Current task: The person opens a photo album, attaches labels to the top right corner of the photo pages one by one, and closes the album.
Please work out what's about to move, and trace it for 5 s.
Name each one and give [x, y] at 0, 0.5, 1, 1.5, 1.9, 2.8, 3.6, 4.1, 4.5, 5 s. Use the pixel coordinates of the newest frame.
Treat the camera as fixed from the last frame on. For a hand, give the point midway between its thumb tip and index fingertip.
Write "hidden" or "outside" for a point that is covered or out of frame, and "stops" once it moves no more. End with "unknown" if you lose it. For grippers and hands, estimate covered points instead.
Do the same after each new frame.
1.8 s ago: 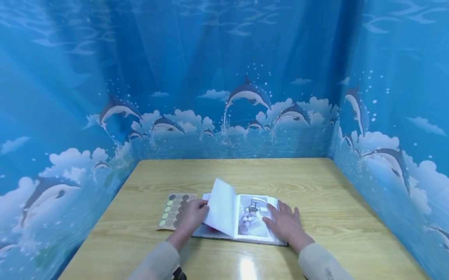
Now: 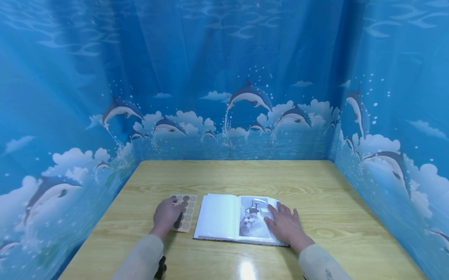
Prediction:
sheet of round stickers: [179, 212] [179, 212] [179, 213] [180, 209] [190, 194] [242, 210] [248, 213] [243, 214] [245, 219] [243, 223]
round gold sticker: [173, 198] [173, 198] [172, 199] hidden hidden [241, 189] [238, 190] [244, 190] [245, 194] [246, 195]
left hand: [178, 203] [172, 210] [175, 214] [173, 206] [188, 191] [241, 205] [235, 196] [242, 194] [245, 196] [246, 199]
right hand: [267, 212] [271, 211] [268, 208] [264, 204] [260, 199] [255, 198] [262, 196] [246, 192] [245, 193] [248, 196]

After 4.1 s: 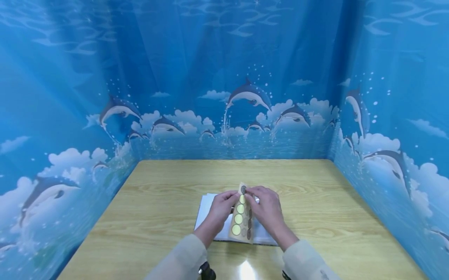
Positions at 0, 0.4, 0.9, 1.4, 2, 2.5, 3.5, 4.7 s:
sheet of round stickers: [243, 214] [244, 219] [243, 223] [240, 222] [215, 218] [179, 222] stops
round gold sticker: [243, 190] [244, 194] [245, 195] [246, 196] [265, 196] hidden hidden hidden
left hand: [241, 194] [244, 196] [245, 199] [241, 199] [206, 200] [167, 204] [245, 225] [246, 226]
right hand: [245, 192] [244, 193] [247, 196] [249, 196] [264, 194] [272, 196] [267, 195] [258, 205]

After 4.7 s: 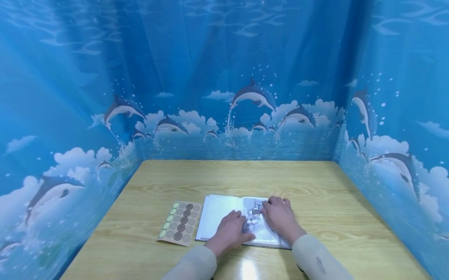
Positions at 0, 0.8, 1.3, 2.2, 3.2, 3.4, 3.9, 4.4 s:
right hand: [262, 207] [262, 211] [259, 209] [261, 212] [260, 210] [260, 210] [270, 206] [293, 201]

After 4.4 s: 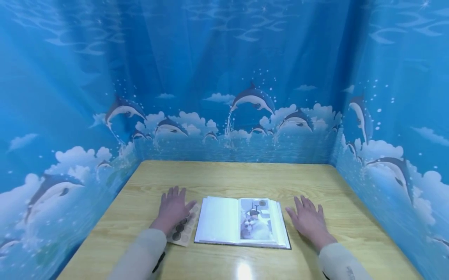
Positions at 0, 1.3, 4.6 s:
left hand: [190, 196] [198, 205] unknown
right hand: [291, 203] [278, 209] unknown

